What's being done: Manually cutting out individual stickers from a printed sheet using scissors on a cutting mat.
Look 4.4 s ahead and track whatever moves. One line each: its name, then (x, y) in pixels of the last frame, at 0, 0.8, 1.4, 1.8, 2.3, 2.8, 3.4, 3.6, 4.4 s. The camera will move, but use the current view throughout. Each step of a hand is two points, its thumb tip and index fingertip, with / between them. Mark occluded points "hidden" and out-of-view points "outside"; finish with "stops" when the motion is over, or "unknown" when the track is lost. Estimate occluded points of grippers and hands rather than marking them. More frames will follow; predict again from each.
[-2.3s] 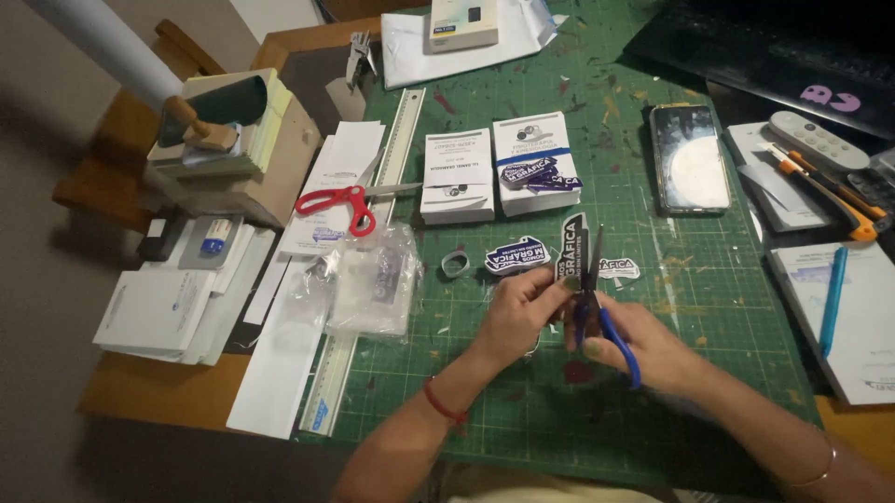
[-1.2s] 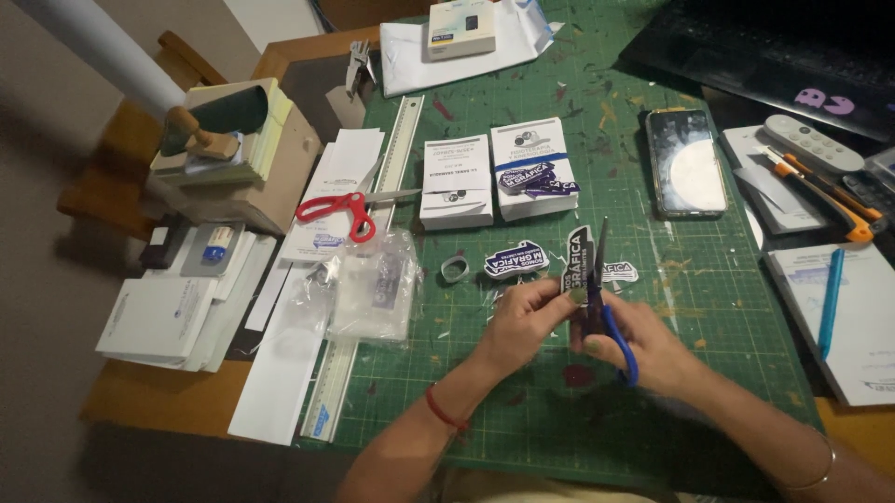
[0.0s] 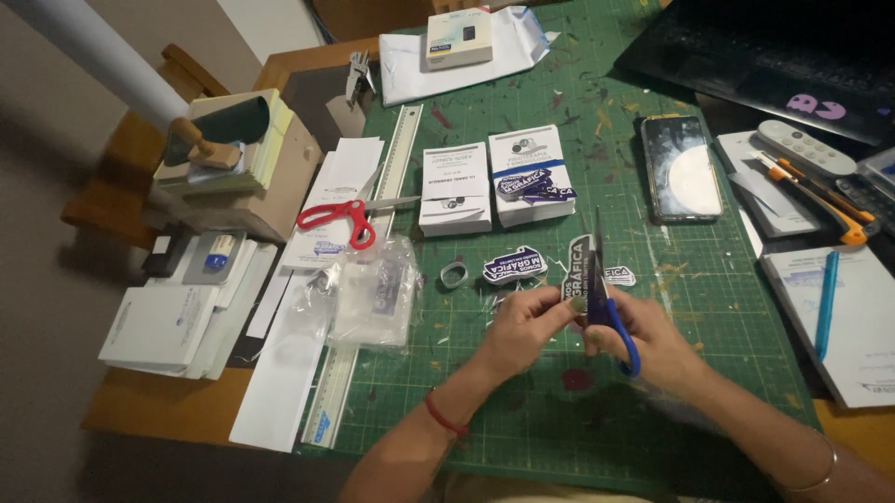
blue-handled scissors: (601, 300) (590, 309) (592, 310) (590, 310) (584, 316) (588, 320) (600, 308) stops
dark 'Somos M Gráfica' sticker: (576, 271) (553, 264) (561, 271) (558, 272) (546, 278) (544, 284) (580, 298) stops
left hand: (580, 305)/(572, 334) (542, 276)/(548, 280) (553, 284)/(559, 290) (548, 289)/(553, 290) (529, 296)/(536, 296) (529, 298)/(537, 298) (579, 305)/(576, 336) (582, 307)/(571, 340) (575, 303)/(559, 335)
right hand: (579, 333)/(582, 331) (571, 347)/(575, 337) (573, 345)/(570, 331) (570, 346)/(570, 334) (571, 352)/(577, 348) (572, 357)/(585, 351) (578, 345)/(564, 332) (575, 347)/(560, 319) (580, 346)/(574, 329)

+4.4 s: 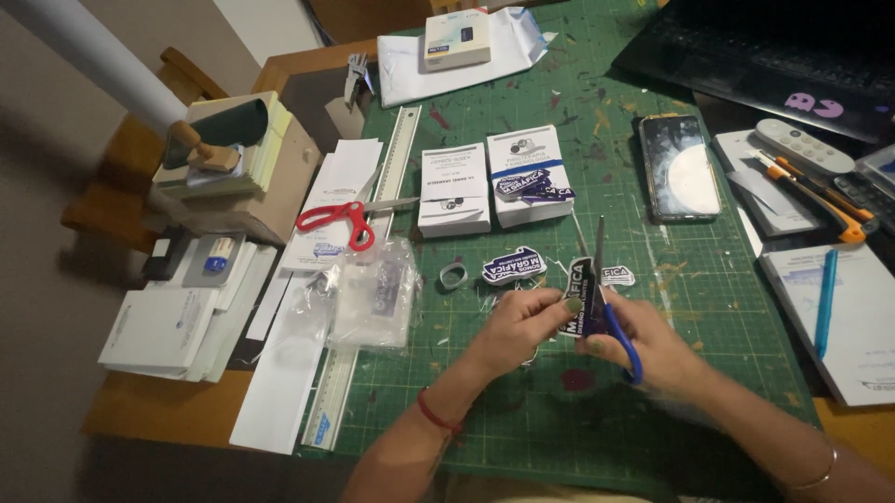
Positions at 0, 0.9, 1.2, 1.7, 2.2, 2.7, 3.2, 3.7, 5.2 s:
blue-handled scissors: (603, 305) (595, 307) (586, 323) stops
dark 'Somos M Gráfica' sticker: (579, 299) (574, 293) (565, 313) (568, 320) (573, 318) (568, 319) (560, 322) (551, 315) (538, 292)
left hand: (574, 303)/(559, 335) (577, 310)/(575, 292) (562, 293)/(565, 305) (560, 293)/(562, 319) (564, 293)/(561, 321) (564, 291)/(559, 320) (557, 295)/(548, 320) (554, 297)/(563, 300) (535, 293)/(542, 287)
right hand: (581, 346)/(574, 329) (574, 350)/(580, 338) (565, 358)/(563, 345) (569, 363)/(559, 346) (570, 368)/(569, 351) (570, 369)/(571, 350) (568, 372)/(574, 358) (572, 360)/(577, 353) (574, 375)/(586, 364)

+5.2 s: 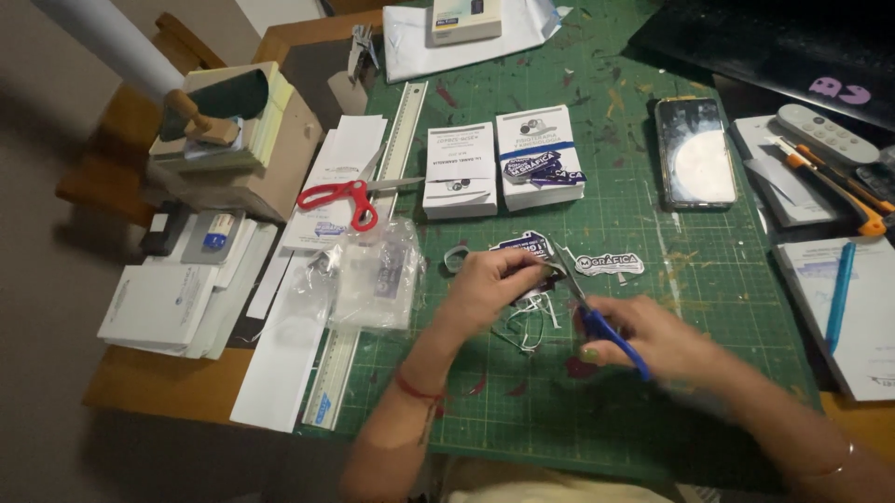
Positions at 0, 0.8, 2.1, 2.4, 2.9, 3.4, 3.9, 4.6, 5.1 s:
dark 'Somos M Gráfica' sticker: (545, 278) (540, 284) (540, 257) (537, 254) (539, 244) (549, 240) (556, 246) (567, 251) (569, 254)
left hand: (542, 280)/(549, 273) (539, 288)/(541, 290) (560, 278)/(546, 304) (556, 278)/(542, 301) (555, 274)/(541, 296) (551, 261)/(548, 273) (551, 267)/(548, 277) stops
right hand: (578, 363)/(591, 353) (587, 365)/(597, 357) (572, 348)/(576, 338) (576, 349)/(582, 342) (576, 343)/(583, 338) (572, 351)/(580, 343) (574, 349)/(580, 342) (572, 356)/(578, 348) (578, 360)/(576, 349)

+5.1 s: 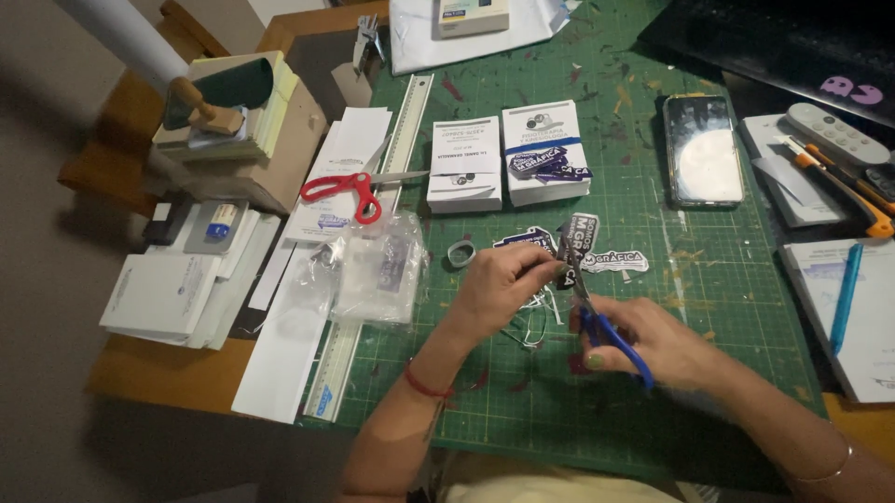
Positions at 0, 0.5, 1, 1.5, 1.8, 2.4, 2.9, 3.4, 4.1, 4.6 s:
dark 'Somos M Gráfica' sticker: (575, 250) (579, 248) (572, 246) (567, 251) (562, 254) (561, 253) (573, 262) (572, 267) (586, 269) (587, 272)
left hand: (558, 267)/(558, 275) (557, 264)/(558, 272) (578, 273)/(567, 288) (571, 276)/(561, 290) (565, 281)/(550, 299) (564, 278)/(552, 291) (570, 269)/(561, 295) (567, 271)/(556, 294) (581, 275)/(577, 308) (583, 279)/(579, 311)
right hand: (581, 357)/(579, 346) (581, 360)/(583, 349) (583, 351)/(581, 337) (589, 357)/(586, 348) (587, 360)/(591, 347) (592, 354)/(594, 345) (584, 356)/(578, 343) (586, 354)/(588, 344) (585, 349)/(581, 327) (587, 349)/(584, 335)

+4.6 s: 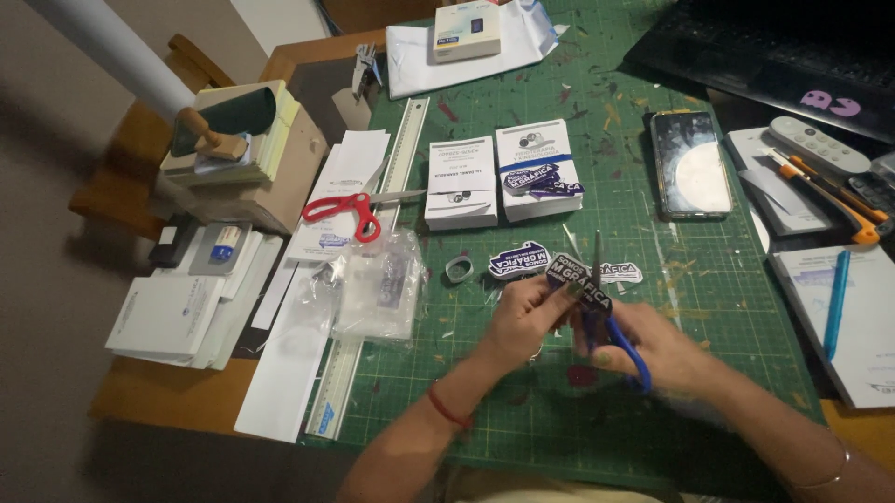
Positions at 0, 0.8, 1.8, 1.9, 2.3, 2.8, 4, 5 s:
dark 'Somos M Gráfica' sticker: (579, 284) (570, 293) (571, 295) (569, 296) (566, 299) (576, 291) (582, 307) (577, 304)
left hand: (576, 291)/(573, 322) (568, 298)/(555, 325) (571, 297)/(558, 328) (565, 300)/(557, 328) (562, 302)/(557, 324) (564, 279)/(562, 297) stops
right hand: (583, 360)/(580, 347) (593, 371)/(595, 359) (591, 364)/(589, 355) (595, 369)/(592, 358) (594, 370)/(594, 358) (585, 362)/(585, 346) stops

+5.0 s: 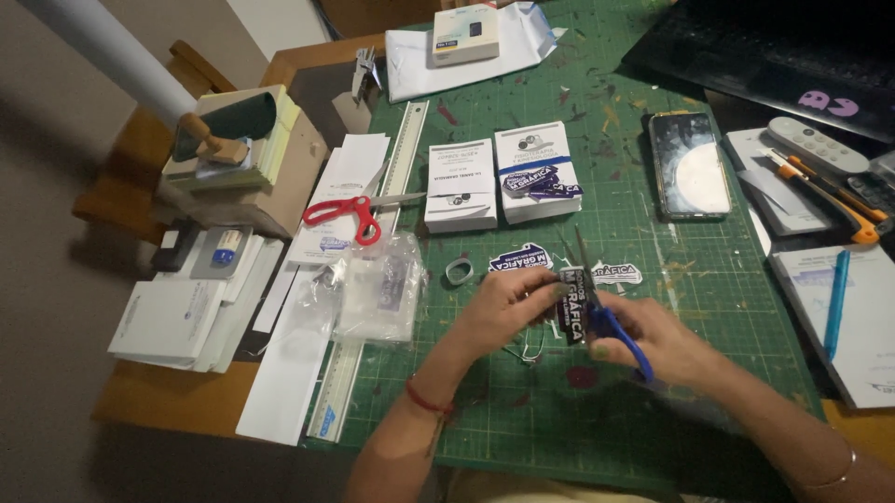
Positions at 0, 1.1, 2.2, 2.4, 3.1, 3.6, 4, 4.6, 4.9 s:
dark 'Somos M Gráfica' sticker: (573, 303) (556, 275) (557, 277) (554, 276) (547, 281) (554, 283) (551, 285) (555, 290) (556, 295)
left hand: (560, 292)/(564, 301) (562, 276)/(562, 285) (567, 285)/(563, 290) (561, 285)/(559, 291) (555, 296)/(558, 295) (562, 298)/(559, 302) (560, 303)/(560, 304) (566, 308)/(564, 310) (570, 313)/(568, 314)
right hand: (586, 348)/(585, 342) (577, 350)/(582, 338) (575, 357)/(579, 348) (577, 357)/(579, 349) (587, 366)/(592, 359) (580, 361)/(583, 354) (581, 363)/(587, 356) (582, 364)/(589, 357) (586, 355)/(593, 350)

